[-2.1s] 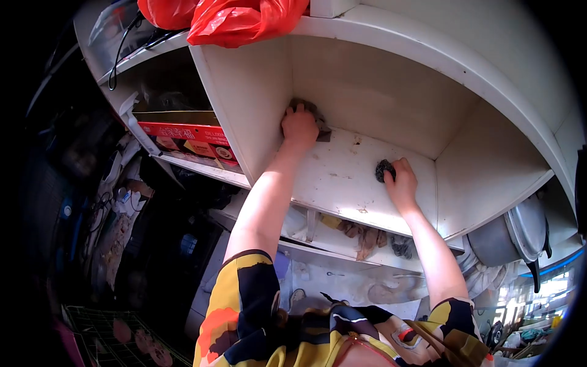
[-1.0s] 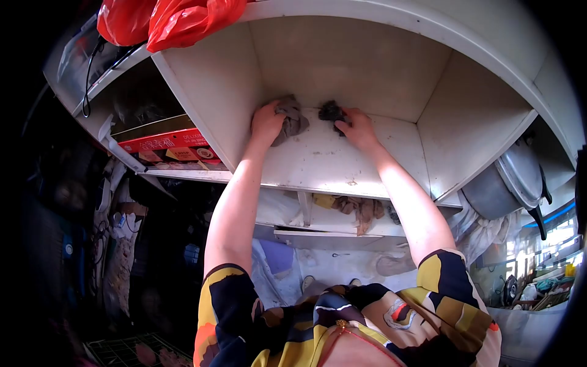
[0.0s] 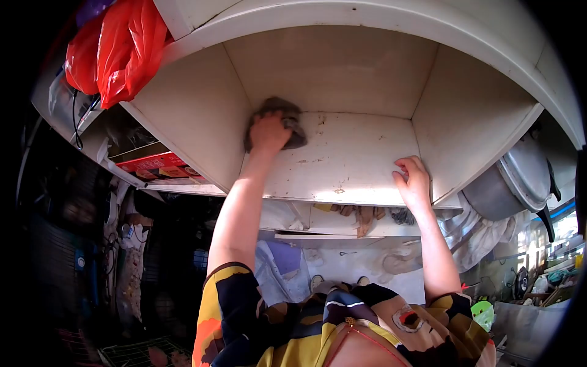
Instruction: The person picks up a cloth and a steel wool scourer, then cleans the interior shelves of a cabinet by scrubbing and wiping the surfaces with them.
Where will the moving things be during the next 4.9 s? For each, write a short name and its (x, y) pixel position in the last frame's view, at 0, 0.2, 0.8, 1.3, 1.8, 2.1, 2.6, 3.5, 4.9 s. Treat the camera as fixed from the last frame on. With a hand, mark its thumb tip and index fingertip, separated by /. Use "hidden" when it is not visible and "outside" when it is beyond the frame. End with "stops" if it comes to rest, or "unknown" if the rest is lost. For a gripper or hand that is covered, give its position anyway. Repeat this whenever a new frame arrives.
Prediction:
grey-brown cloth: (281, 123) (283, 123) (288, 124) (403, 131) (406, 188) (291, 151) (370, 171) (407, 182) (355, 138)
left hand: (288, 129)/(280, 114) (294, 129)/(286, 114) (293, 126)/(282, 112) (412, 141)/(411, 120) (404, 202)/(415, 184) (291, 165)/(294, 143) (374, 192)/(382, 172) (408, 196)/(415, 179) (362, 138)/(356, 127)
right hand: (398, 173)/(400, 164) (397, 173)/(398, 165) (398, 172)/(399, 165) (408, 174)/(410, 175) (478, 141)/(489, 134) (481, 136)/(490, 137) (479, 136)/(487, 137) (473, 137)/(487, 132) (476, 142)/(489, 137)

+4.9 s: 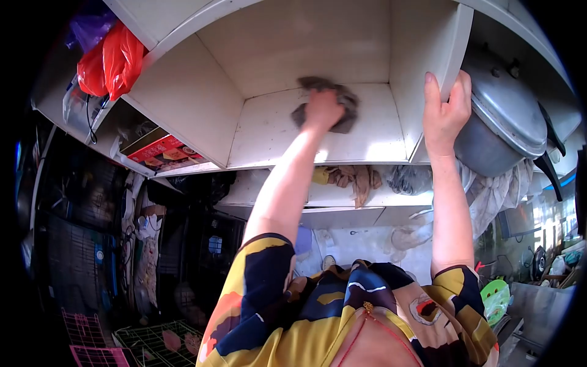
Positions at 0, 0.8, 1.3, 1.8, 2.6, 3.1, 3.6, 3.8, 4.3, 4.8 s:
grey-brown cloth: (332, 106) (336, 96) (284, 104) (378, 95) (366, 123) (383, 130) (271, 105) (261, 105) (255, 151) (266, 108)
left hand: (338, 105)/(333, 96) (346, 93)/(335, 89) (288, 96)/(274, 95) (379, 92)/(377, 80) (362, 117)/(374, 104) (387, 146)/(397, 133) (277, 104)/(268, 97) (265, 102)/(254, 100) (262, 146)/(244, 142) (269, 96)/(257, 98)

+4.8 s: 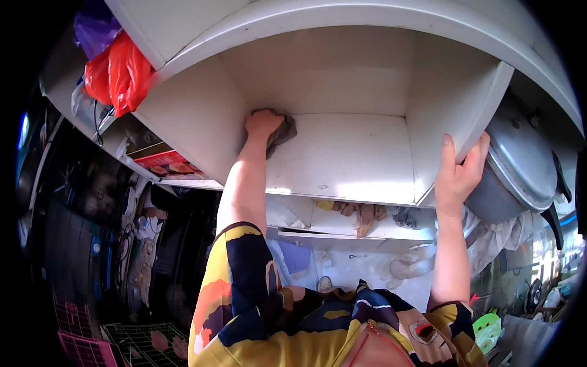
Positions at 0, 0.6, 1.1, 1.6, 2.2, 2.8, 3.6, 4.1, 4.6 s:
grey-brown cloth: (277, 129) (361, 147) (276, 142) (269, 148) (292, 135) (285, 133) (313, 128) (287, 129) (302, 134)
dark steel wool scourer: hidden hidden hidden (289, 144) (297, 115) (287, 118) hidden hidden hidden
left hand: (282, 117)/(269, 117) (365, 151)/(372, 136) (272, 132)/(267, 109) (240, 156)/(254, 153) (294, 125)/(291, 116) (283, 119)/(287, 114) (313, 115)/(313, 114) (285, 116)/(284, 116) (303, 122)/(302, 119)

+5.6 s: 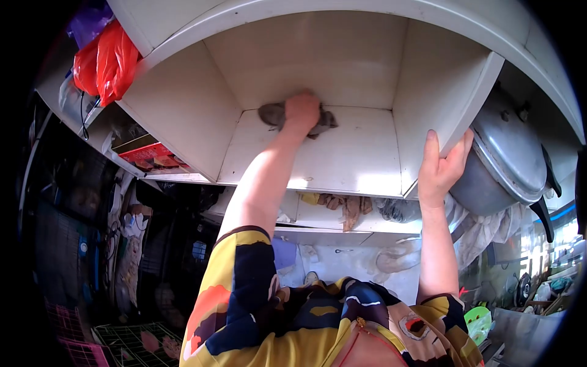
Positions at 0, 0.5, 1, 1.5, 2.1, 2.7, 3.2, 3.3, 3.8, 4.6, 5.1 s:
grey-brown cloth: (307, 119) (294, 122) (313, 130) (328, 128) (365, 128) (373, 129) (373, 132) (375, 134) (385, 149) (386, 160) (366, 132)
dark steel wool scourer: hidden hidden (327, 119) hidden hidden hidden hidden hidden hidden hidden (350, 94)
left hand: (311, 106)/(310, 106) (302, 111)/(304, 108) (319, 121)/(324, 117) (330, 116)/(327, 112) (370, 121)/(371, 112) (380, 119)/(390, 115) (383, 124)/(387, 118) (382, 126)/(389, 122) (392, 142)/(401, 121) (388, 147)/(404, 142) (347, 103)/(348, 93)

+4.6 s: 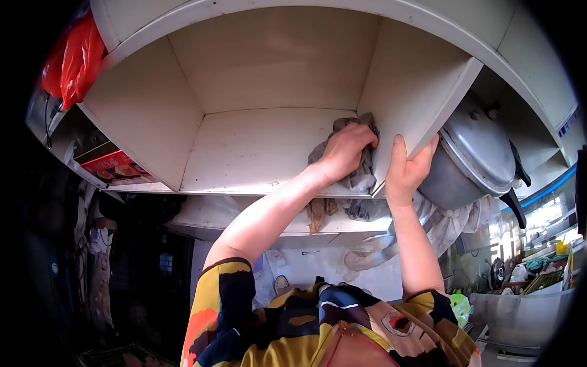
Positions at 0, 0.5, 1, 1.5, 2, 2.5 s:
grey-brown cloth: (353, 161) (331, 134) (305, 129) (228, 137) (226, 162) (272, 147)
dark steel wool scourer: hidden (315, 96) (354, 106) (209, 111) (192, 135) (227, 111)
left hand: (354, 148)/(372, 142) (312, 105)/(313, 95) (356, 125)/(353, 111) (217, 122)/(209, 117) (213, 136)/(211, 136) (231, 108)/(227, 115)
right hand: (399, 138)/(416, 122) (400, 140)/(418, 123) (400, 138)/(418, 122) (401, 138)/(414, 124) (400, 138)/(415, 123) (318, 178)/(308, 157)

